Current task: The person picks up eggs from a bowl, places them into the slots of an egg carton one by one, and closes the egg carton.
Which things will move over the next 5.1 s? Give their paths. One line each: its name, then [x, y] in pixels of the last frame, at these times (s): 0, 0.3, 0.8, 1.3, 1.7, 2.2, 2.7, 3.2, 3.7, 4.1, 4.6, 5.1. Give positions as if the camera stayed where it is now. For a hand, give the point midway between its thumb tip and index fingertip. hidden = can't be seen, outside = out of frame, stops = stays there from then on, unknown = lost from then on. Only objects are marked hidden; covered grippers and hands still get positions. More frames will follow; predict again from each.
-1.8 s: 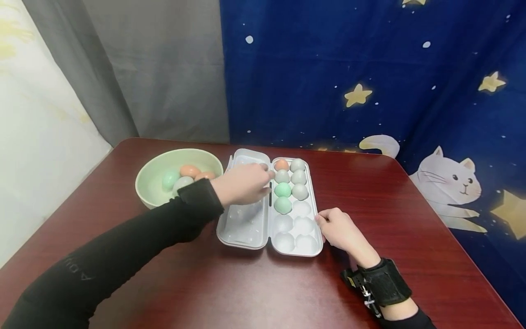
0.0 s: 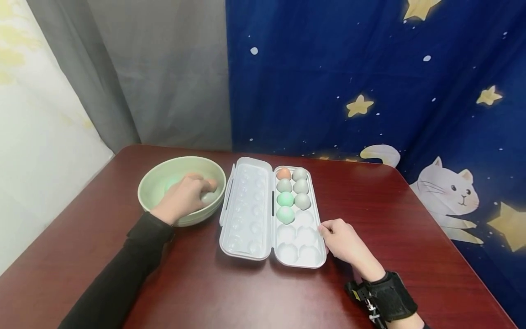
grey egg: [209, 196] [209, 196] [208, 196] [207, 196] [207, 195] [206, 195] [205, 193] [204, 183] [207, 175] [214, 172] [223, 176] [230, 182]
left hand: [210, 195] [209, 196] [212, 195] [213, 194] [215, 194] [209, 193] [210, 194] [214, 182] [214, 171] [221, 170] [230, 176] [237, 183]

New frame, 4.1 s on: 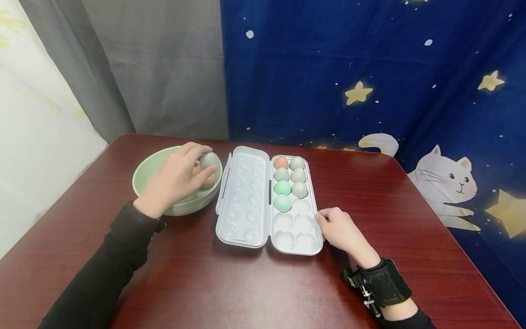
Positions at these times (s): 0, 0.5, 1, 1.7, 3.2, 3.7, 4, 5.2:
grey egg: [209, 162] [218, 166] [225, 172] [242, 176] [304, 201] [303, 205] stops
left hand: [216, 160] [225, 166] [233, 173] [248, 179] [312, 202] [308, 199] [301, 195] [187, 188]

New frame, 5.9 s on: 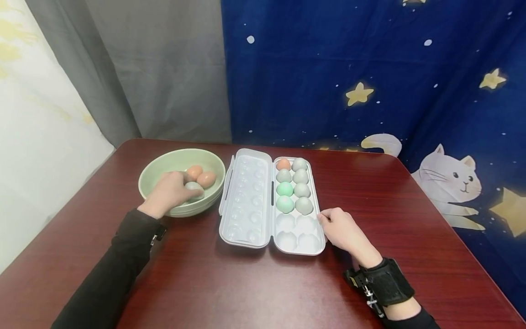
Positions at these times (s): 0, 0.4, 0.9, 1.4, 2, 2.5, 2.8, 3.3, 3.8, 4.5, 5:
grey egg: [193, 190] [196, 191] [198, 192] [196, 190] [195, 187] [195, 181] [195, 178] [201, 170] [230, 170] [275, 195] [292, 201]
left hand: [196, 192] [202, 191] [202, 193] [201, 191] [199, 187] [205, 179] [206, 178] [209, 170] [238, 170] [283, 195] [301, 200]

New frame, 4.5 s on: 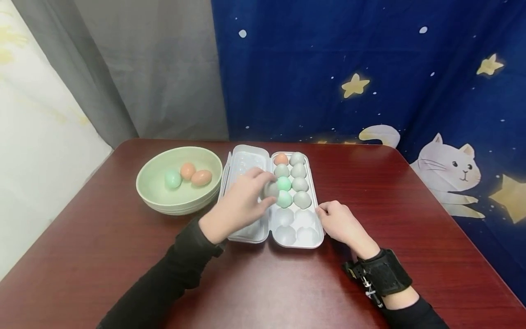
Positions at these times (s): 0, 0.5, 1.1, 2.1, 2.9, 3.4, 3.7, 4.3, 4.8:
grey egg: [271, 190] [289, 196] [287, 210] [286, 215] stops
left hand: [280, 190] [297, 195] [293, 211] [290, 215] [288, 214] [288, 214] [288, 212] [280, 194] [212, 178]

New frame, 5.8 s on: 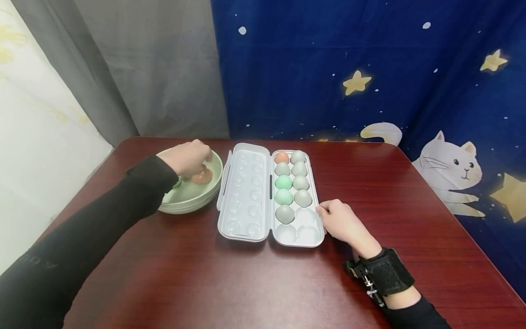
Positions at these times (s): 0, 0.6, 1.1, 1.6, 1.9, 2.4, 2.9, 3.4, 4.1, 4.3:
brown egg: [201, 175] [202, 176] [202, 177] [198, 176] [196, 174] [193, 170] [191, 166] [194, 162] [203, 156] [213, 157]
left hand: [206, 169] [209, 170] [205, 175] [201, 175] [198, 170] [196, 167] [197, 165] [197, 161] [211, 155] [219, 155]

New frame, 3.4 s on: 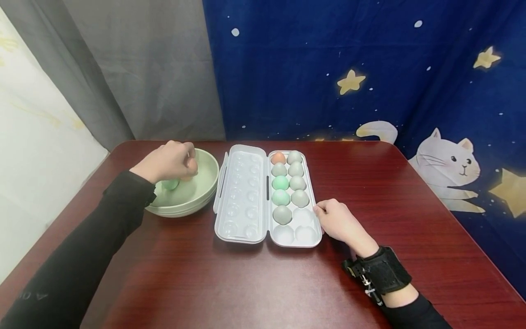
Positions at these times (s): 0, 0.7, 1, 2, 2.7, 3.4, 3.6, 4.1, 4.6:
brown egg: [189, 164] [198, 159] [207, 159] [262, 188] [289, 207] [305, 216] stops
left hand: [192, 163] [205, 157] [214, 157] [269, 189] [297, 208] [311, 211] stops

